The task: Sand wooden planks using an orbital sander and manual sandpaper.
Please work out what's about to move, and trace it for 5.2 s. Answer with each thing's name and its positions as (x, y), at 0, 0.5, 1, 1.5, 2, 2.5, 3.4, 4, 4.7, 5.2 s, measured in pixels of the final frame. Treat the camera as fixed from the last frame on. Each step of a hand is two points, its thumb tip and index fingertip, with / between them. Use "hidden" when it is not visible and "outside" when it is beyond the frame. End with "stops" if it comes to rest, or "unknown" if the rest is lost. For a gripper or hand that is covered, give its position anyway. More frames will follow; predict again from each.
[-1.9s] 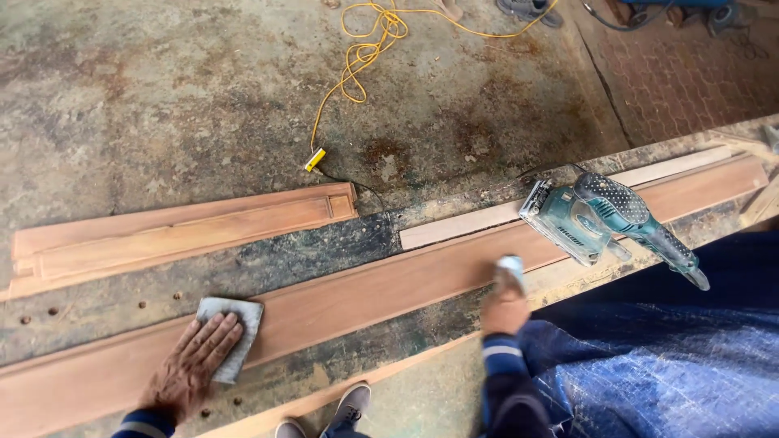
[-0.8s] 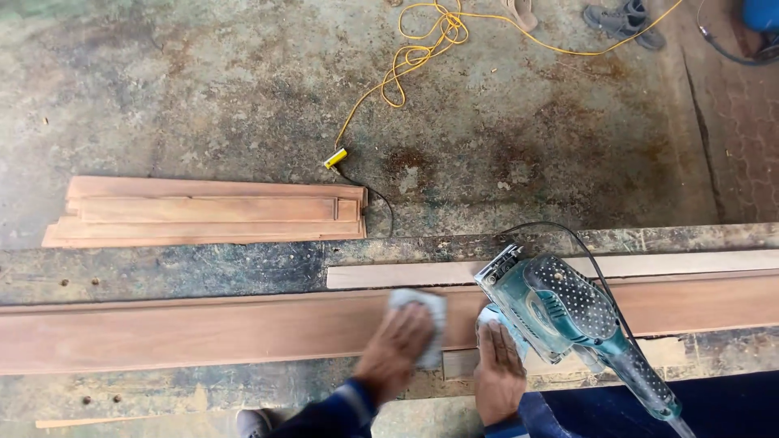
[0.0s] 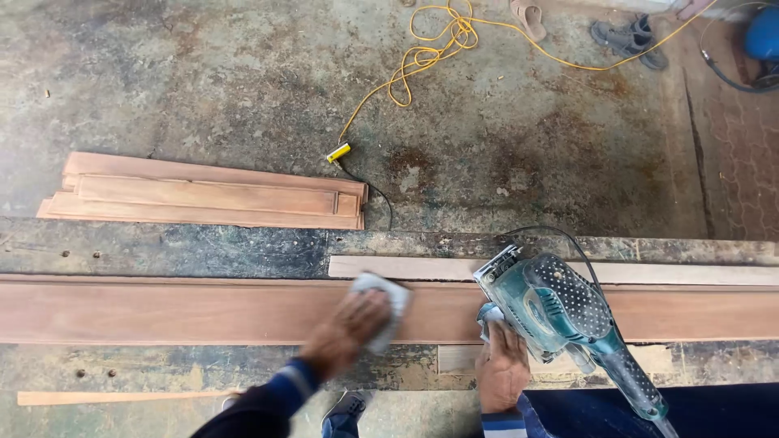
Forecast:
grey square sandpaper sheet: (379, 310) (322, 310) (308, 314) (303, 309) (301, 307) (298, 306) (296, 308) (290, 308) (444, 307) (434, 306)
folded blue-white sandpaper: (493, 320) (593, 337) (648, 341) (649, 345) (441, 295) (440, 285) (430, 320) (487, 299) (533, 327) (564, 390)
teal orbital sander: (561, 314) (529, 304) (574, 307) (602, 285) stops
left hand: (361, 322)/(389, 304) (308, 333)/(335, 301) (293, 335)/(320, 303) (286, 336)/(315, 299) (285, 332)/(314, 297) (282, 332)/(311, 296) (282, 334)/(309, 298) (277, 335)/(304, 297) (430, 324)/(458, 313) (414, 314)/(446, 307)
right hand: (491, 338)/(494, 320) (608, 322)/(594, 316) (660, 329)/(635, 331) (646, 355)/(639, 336) (443, 313)/(435, 292) (429, 301)/(435, 280) (431, 340)/(424, 323) (469, 312)/(465, 296) (528, 341)/(532, 327) (563, 396)/(569, 387)

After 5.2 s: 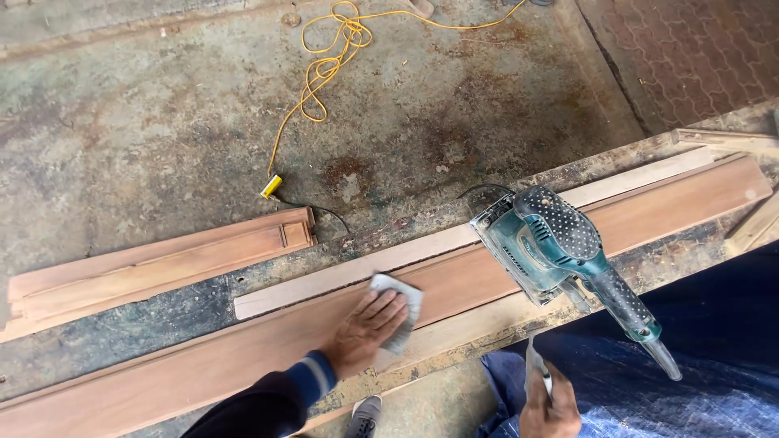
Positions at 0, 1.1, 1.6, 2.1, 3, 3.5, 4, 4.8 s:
grey square sandpaper sheet: (394, 311) (322, 355) (173, 391) outside outside outside outside (226, 354)
folded blue-white sandpaper: (537, 366) hidden (391, 323) (172, 401) (266, 351) (280, 329) (278, 338) (440, 304)
left hand: (377, 325)/(406, 311) (320, 382)/(327, 348) (181, 413)/(168, 374) (15, 425)/(0, 382) outside outside (2, 430)/outside (245, 377)/(226, 344)

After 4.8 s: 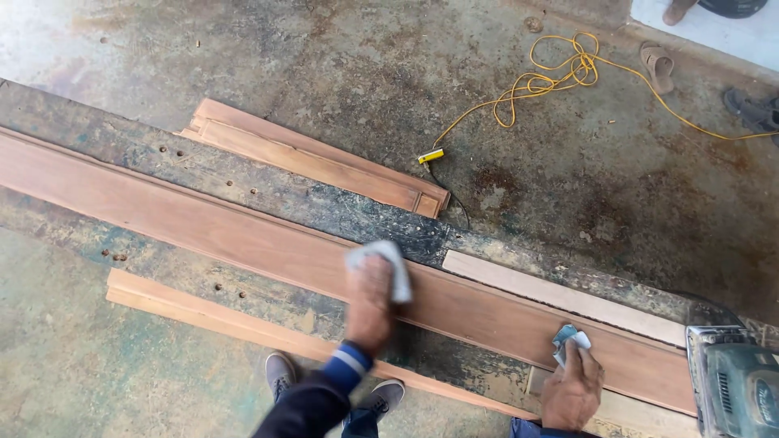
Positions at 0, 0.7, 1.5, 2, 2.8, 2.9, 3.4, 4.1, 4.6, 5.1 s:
grey square sandpaper sheet: (379, 271) (286, 266) (402, 300) (475, 316) (404, 268) (380, 266) (358, 245) (303, 226) stops
folded blue-white sandpaper: (570, 343) (466, 313) (510, 297) (571, 323) (571, 329) (573, 329) (609, 338) (536, 306) (548, 309) (509, 341)
left hand: (382, 299)/(385, 264) (303, 291)/(294, 255) (388, 324)/(401, 290) (477, 344)/(487, 311) (403, 292)/(423, 263) (388, 290)/(401, 257) (365, 268)/(373, 237) (319, 249)/(315, 216) stops
right hand: (568, 364)/(574, 343) (475, 330)/(466, 312) (519, 309)/(511, 294) (572, 337)/(571, 323) (568, 348)/(573, 326) (568, 349)/(574, 327) (599, 340)/(607, 331) (530, 321)/(532, 300) (534, 324)/(540, 305) (504, 355)/(502, 331)

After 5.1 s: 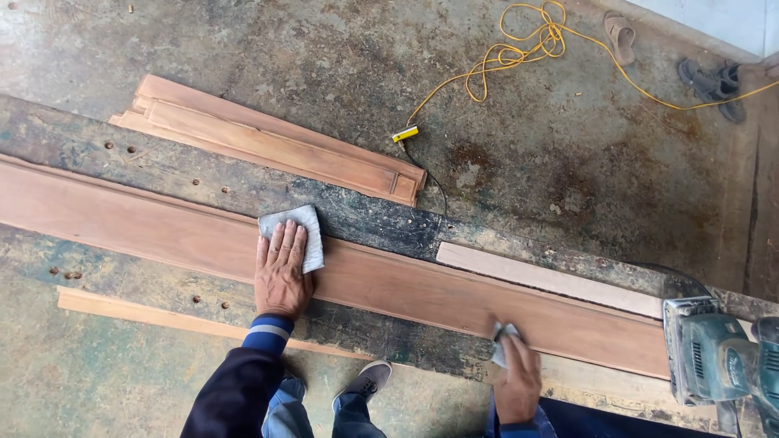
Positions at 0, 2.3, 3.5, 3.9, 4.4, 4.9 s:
grey square sandpaper sheet: (292, 238) (71, 188) outside outside outside outside
folded blue-white sandpaper: (505, 343) hidden (324, 252) (188, 211) (96, 187) (245, 231)
left hand: (306, 262)/(301, 226) (87, 216)/(78, 178) (22, 194)/(8, 153) (14, 195)/(3, 154) (4, 201)/outside (4, 202)/outside

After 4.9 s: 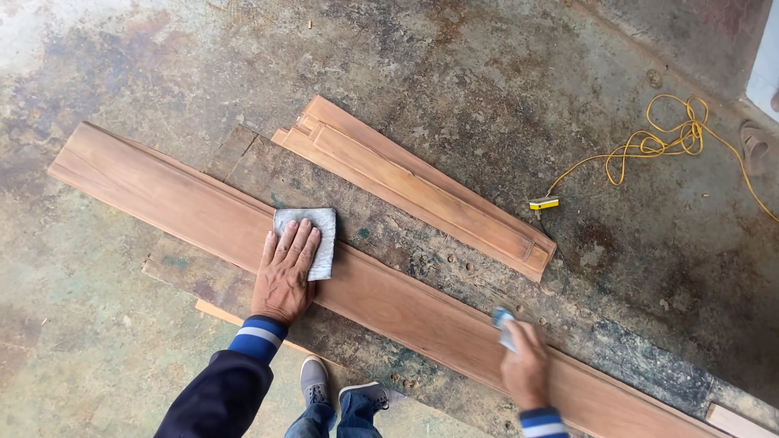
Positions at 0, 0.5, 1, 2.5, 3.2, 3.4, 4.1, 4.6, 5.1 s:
grey square sandpaper sheet: (306, 242) (302, 242) (304, 242) (371, 278) (377, 294) (378, 294) (398, 290) (270, 214) (264, 212)
folded blue-white sandpaper: (505, 327) (518, 332) (374, 261) (527, 327) (621, 378) (685, 407) (634, 417) (492, 365) (492, 362)
left hand: (311, 272)/(316, 227) (310, 269)/(316, 227) (310, 271)/(315, 227) (383, 312)/(385, 273) (390, 318)/(384, 283) (391, 318)/(385, 283) (410, 314)/(407, 275) (279, 243)/(286, 204) (269, 242)/(275, 201)
right hand: (507, 333)/(502, 322) (522, 340)/(515, 323) (380, 272)/(375, 258) (529, 341)/(529, 323) (617, 389)/(619, 374) (684, 419)/(683, 404) (624, 419)/(628, 414) (480, 380)/(486, 362) (478, 369)/(485, 352)

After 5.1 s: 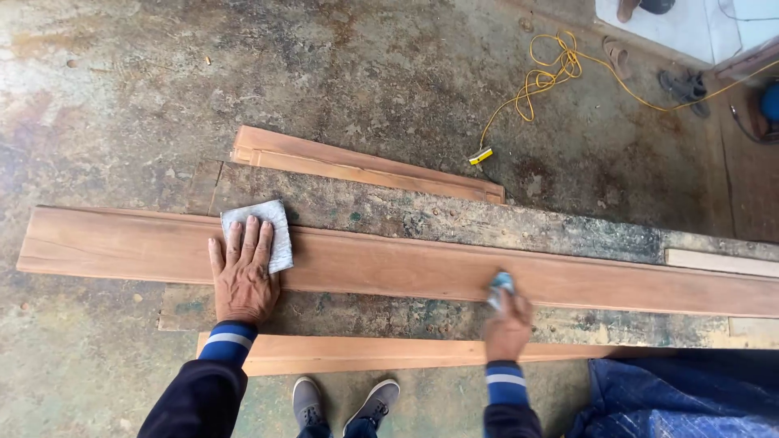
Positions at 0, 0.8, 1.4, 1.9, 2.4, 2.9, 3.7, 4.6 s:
grey square sandpaper sheet: (258, 236) (256, 231) (256, 234) (357, 236) (364, 243) (363, 239) (363, 241) (349, 263)
folded blue-white sandpaper: (502, 291) (482, 280) (544, 277) (541, 253) (518, 277) (527, 285) (519, 296) (458, 262)
left hand: (273, 262)/(265, 222) (271, 261)/(263, 219) (273, 262)/(264, 221) (375, 259)/(362, 224) (383, 261)/(369, 230) (381, 259)/(368, 229) (381, 258)/(367, 226) (353, 293)/(342, 256)
right hand: (493, 303)/(493, 285) (467, 289)/(469, 276) (537, 280)/(539, 271) (542, 266)/(538, 250) (530, 289)/(525, 276) (531, 303)/(535, 280) (515, 308)/(508, 298) (449, 275)/(440, 258)

